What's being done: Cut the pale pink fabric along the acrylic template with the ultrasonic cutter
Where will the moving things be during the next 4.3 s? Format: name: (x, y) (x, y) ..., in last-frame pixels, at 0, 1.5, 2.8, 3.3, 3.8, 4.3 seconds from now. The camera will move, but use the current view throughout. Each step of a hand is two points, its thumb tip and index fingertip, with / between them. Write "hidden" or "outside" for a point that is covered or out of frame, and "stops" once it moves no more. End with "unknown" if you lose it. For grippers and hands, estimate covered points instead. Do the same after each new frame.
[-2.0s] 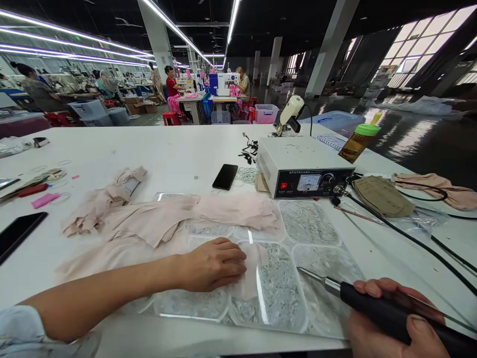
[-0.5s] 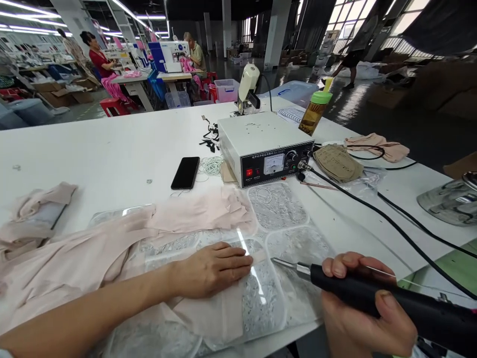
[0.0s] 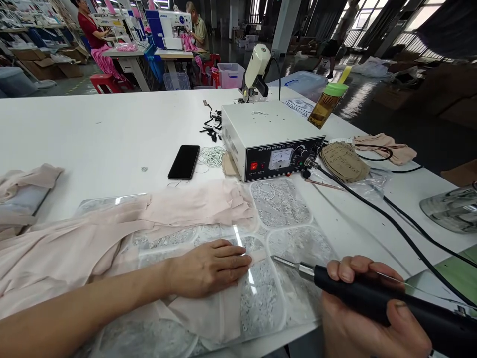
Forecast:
black ultrasonic cutter handpiece: (384, 303) (371, 290) (349, 288) (355, 298) (358, 298) (371, 300)
left hand: (238, 281)/(251, 276) (240, 282)/(249, 274) (240, 285)/(252, 274) (240, 284)/(251, 276) (240, 284)/(251, 276) (236, 292)/(245, 280)
right hand: (388, 299)/(375, 272) (365, 289)/(360, 274) (334, 276)/(332, 267) (351, 293)/(344, 280) (352, 292)/(345, 279) (354, 288)/(352, 278)

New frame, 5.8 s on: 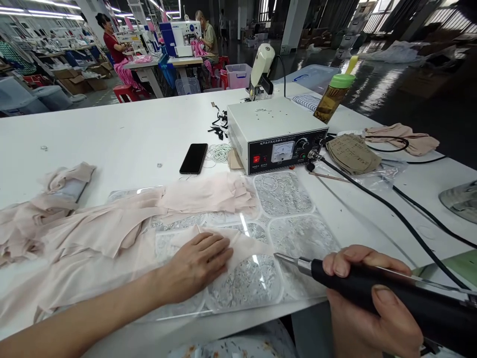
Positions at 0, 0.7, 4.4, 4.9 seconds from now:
black ultrasonic cutter handpiece: (384, 296) (388, 317) hidden (358, 321)
left hand: (227, 264)/(235, 254) (223, 265)/(237, 258) (248, 305)/(250, 270) (250, 302)/(252, 270)
right hand: (375, 284)/(375, 273) (397, 317)/(375, 295) unknown

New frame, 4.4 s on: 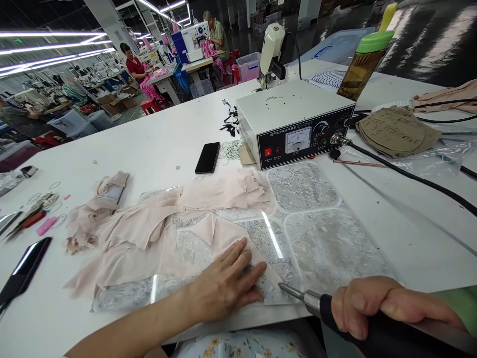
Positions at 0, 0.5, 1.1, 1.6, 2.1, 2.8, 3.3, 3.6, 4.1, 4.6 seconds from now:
black ultrasonic cutter handpiece: hidden (388, 334) (377, 308) (338, 287) (333, 282) (316, 273) (315, 265) (314, 264) (311, 257) (314, 255)

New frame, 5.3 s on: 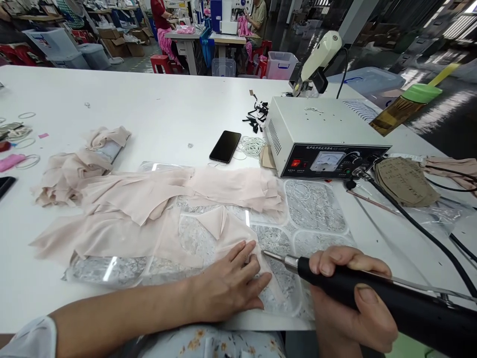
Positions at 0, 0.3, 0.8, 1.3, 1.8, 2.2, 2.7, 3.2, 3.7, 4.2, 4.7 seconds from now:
black ultrasonic cutter handpiece: (369, 295) (364, 292) (394, 315) (436, 357) (434, 344) outside outside outside outside outside outside
pale pink fabric piece: (234, 238) (233, 238) (233, 237) (235, 248) (241, 266) (243, 269) (245, 273) (242, 273) (241, 272) (241, 273) (235, 276)
left hand: (263, 306)/(268, 274) (264, 307)/(268, 275) (262, 303)/(269, 275) (236, 231)/(236, 231) (243, 260)/(260, 256) (243, 269)/(254, 251) (259, 259)/(266, 241) (274, 266)/(269, 268) (272, 264)/(268, 267) (273, 264)/(267, 267) (268, 276)/(276, 279)
right hand: (359, 283)/(355, 271) (353, 280)/(351, 269) (401, 313)/(390, 295) (411, 335)/(398, 316) (435, 340)/(430, 320) (441, 357)/(426, 333) outside/(433, 343) outside/(434, 346) outside/(424, 349) outside/(431, 356) outside/(420, 355)

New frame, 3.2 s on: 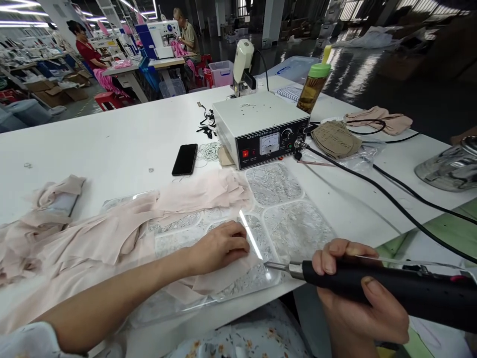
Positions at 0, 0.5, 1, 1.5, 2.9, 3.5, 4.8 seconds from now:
black ultrasonic cutter handpiece: (370, 284) (364, 290) (366, 292) (361, 293) (358, 287) (355, 287) (353, 287)
pale pink fabric piece: (224, 270) (222, 269) (221, 270) (217, 275) (216, 278) (215, 279) (215, 275)
left hand: (250, 251)/(248, 255) (247, 250)/(246, 255) (247, 250)/(246, 255) (245, 262)/(255, 262) (246, 264)/(254, 262) (245, 263)/(252, 263) (241, 262)/(252, 257)
right hand: (367, 276)/(353, 258) (359, 284)/(348, 263) (363, 287)/(352, 266) (358, 289)/(347, 269) (359, 288)/(351, 270) (354, 284)/(346, 270) (350, 282)/(341, 273)

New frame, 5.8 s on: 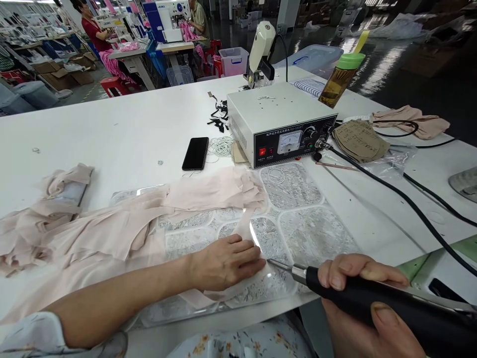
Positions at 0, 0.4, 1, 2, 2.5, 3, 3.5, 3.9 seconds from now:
black ultrasonic cutter handpiece: (379, 301) (376, 303) (360, 287) (376, 313) (384, 313) (379, 304) (352, 287) (358, 288)
pale pink fabric piece: (230, 281) (229, 282) (229, 282) (239, 284) stops
left hand: (254, 269)/(264, 263) (253, 269)/(264, 263) (253, 269)/(262, 263) (241, 291)/(250, 282) (245, 281)/(254, 271) stops
right hand: (377, 296)/(367, 286) (370, 291)/(365, 286) (349, 277)/(345, 272) (392, 314)/(376, 302) (394, 312)/(378, 298) (375, 299)/(365, 283) (346, 284)/(339, 267) (343, 278)/(338, 269)

